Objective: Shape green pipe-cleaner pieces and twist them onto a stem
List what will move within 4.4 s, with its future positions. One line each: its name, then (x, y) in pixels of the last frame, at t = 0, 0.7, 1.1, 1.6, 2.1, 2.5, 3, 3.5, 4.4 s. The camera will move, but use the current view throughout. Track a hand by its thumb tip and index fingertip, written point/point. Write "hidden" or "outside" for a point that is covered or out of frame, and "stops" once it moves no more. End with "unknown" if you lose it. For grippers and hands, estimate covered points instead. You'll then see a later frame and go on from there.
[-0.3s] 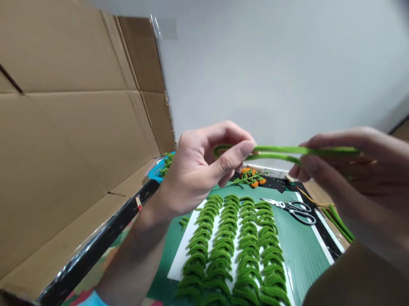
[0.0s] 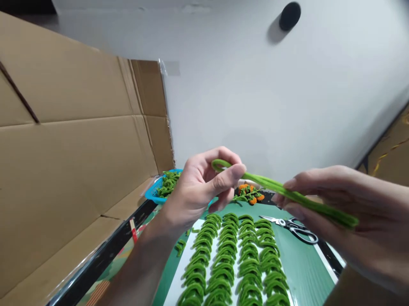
green pipe cleaner: (275, 186) (274, 170) (272, 167) (278, 172) (264, 175) (260, 167) (255, 174) (253, 158) (244, 163)
left hand: (251, 168)/(239, 174) (243, 157)/(249, 166) (249, 169)/(257, 173) (246, 150)/(249, 167) (241, 153)/(242, 174) (252, 157)/(240, 171) (250, 157)/(231, 172) (246, 155)/(234, 166) (242, 167)/(238, 169)
right hand: (287, 206)/(292, 194) (271, 174)/(267, 161) (281, 156)/(268, 177) (259, 171)/(264, 178) (247, 173)/(247, 181) (254, 167)/(253, 174) (257, 180)/(241, 174) (253, 160)/(253, 161) (251, 173)/(251, 187)

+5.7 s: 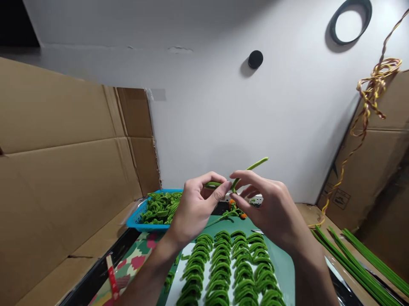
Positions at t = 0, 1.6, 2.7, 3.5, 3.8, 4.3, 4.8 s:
green pipe cleaner: (233, 185) (237, 194) (238, 176) (238, 179) (231, 183) (238, 185) (234, 185)
left hand: (233, 185)/(229, 190) (229, 199)/(225, 194) (228, 176)/(219, 187) (220, 174)/(221, 180) (223, 178)/(222, 185) (232, 184)/(229, 189) (230, 180)/(225, 191)
right hand: (235, 196)/(229, 183) (243, 189)/(238, 190) (253, 181)/(250, 181) (250, 189)/(250, 180) (232, 189)/(230, 185) (235, 189)/(233, 188) (232, 189)/(229, 188)

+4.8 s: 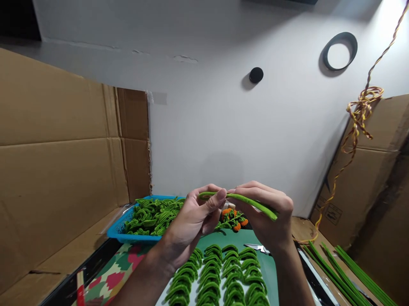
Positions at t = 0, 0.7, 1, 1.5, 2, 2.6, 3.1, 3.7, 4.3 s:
green pipe cleaner: (233, 196) (223, 189) (219, 188) (224, 190) (223, 197) (221, 195) (227, 198) (224, 198) (230, 187)
left hand: (229, 191)/(223, 202) (219, 185)/(211, 194) (217, 182)/(208, 192) (225, 190)/(217, 197) (236, 207)/(227, 208) (228, 197)/(221, 201) (231, 200)/(226, 203) (230, 202)/(220, 203) (222, 198)/(227, 196)
right hand: (231, 201)/(228, 199) (239, 193)/(230, 195) (228, 199)/(221, 206) (230, 196)/(223, 203) (228, 212)/(225, 215) (229, 203)/(224, 195) (234, 204)/(224, 197) (229, 200)/(221, 202) (228, 189)/(228, 199)

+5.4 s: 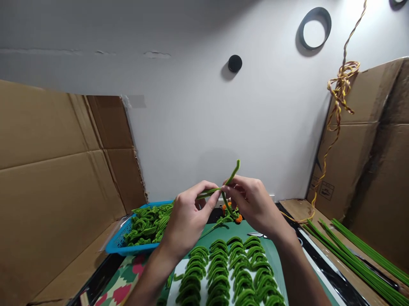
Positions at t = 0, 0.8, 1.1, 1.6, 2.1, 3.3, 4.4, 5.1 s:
green pipe cleaner: (223, 189) (215, 197) (220, 197) (231, 193) (231, 181) (219, 183) (214, 185) (216, 189)
left hand: (222, 192)/(220, 195) (214, 195)/(210, 206) (219, 196)/(217, 204) (218, 207)/(229, 204) (221, 194)/(216, 176) (199, 186)/(196, 208) (213, 188)/(212, 195) (228, 200)/(228, 200)
right hand: (223, 187)/(221, 196) (223, 200)/(215, 197) (227, 196)/(219, 197) (226, 197)/(235, 207) (231, 181)/(236, 188) (218, 185)/(227, 197) (213, 193)/(216, 205) (227, 181)/(221, 177)

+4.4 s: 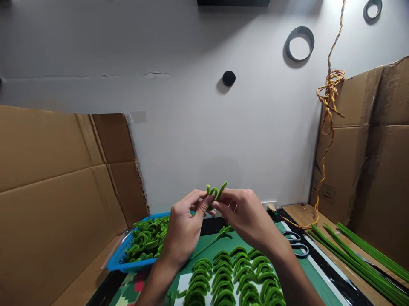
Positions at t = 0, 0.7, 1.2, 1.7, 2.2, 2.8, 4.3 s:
green pipe cleaner: (215, 195) (217, 198) (217, 202) (219, 205) (220, 201) (207, 193) (207, 199)
left hand: (214, 197)/(214, 204) (229, 208)/(229, 209) (230, 213)/(228, 219) (228, 211)/(221, 224) (221, 208)/(219, 222) (210, 190)/(209, 197) (212, 197)/(206, 215)
right hand: (214, 202)/(217, 214) (227, 190)/(221, 187) (228, 189)/(219, 184) (216, 195)/(215, 200) (220, 188)/(218, 196) (222, 186)/(220, 191) (216, 200)/(207, 183)

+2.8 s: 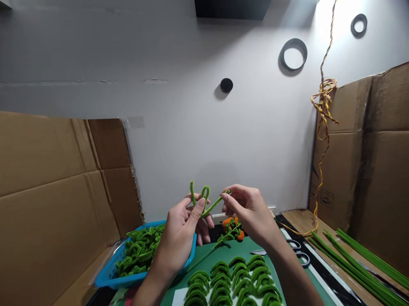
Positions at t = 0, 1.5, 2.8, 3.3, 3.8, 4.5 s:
green pipe cleaner: (205, 201) (206, 208) (216, 212) (209, 204) (211, 208) (209, 211)
left hand: (209, 197)/(208, 205) (211, 205)/(204, 224) (226, 215)/(219, 234) (216, 201)/(215, 206) (219, 205)/(218, 212) (219, 210)/(215, 218)
right hand: (221, 194)/(219, 199) (215, 208)/(205, 190) (222, 199)/(220, 201) (220, 200)/(213, 196) (220, 210)/(214, 208) (219, 210)/(214, 211)

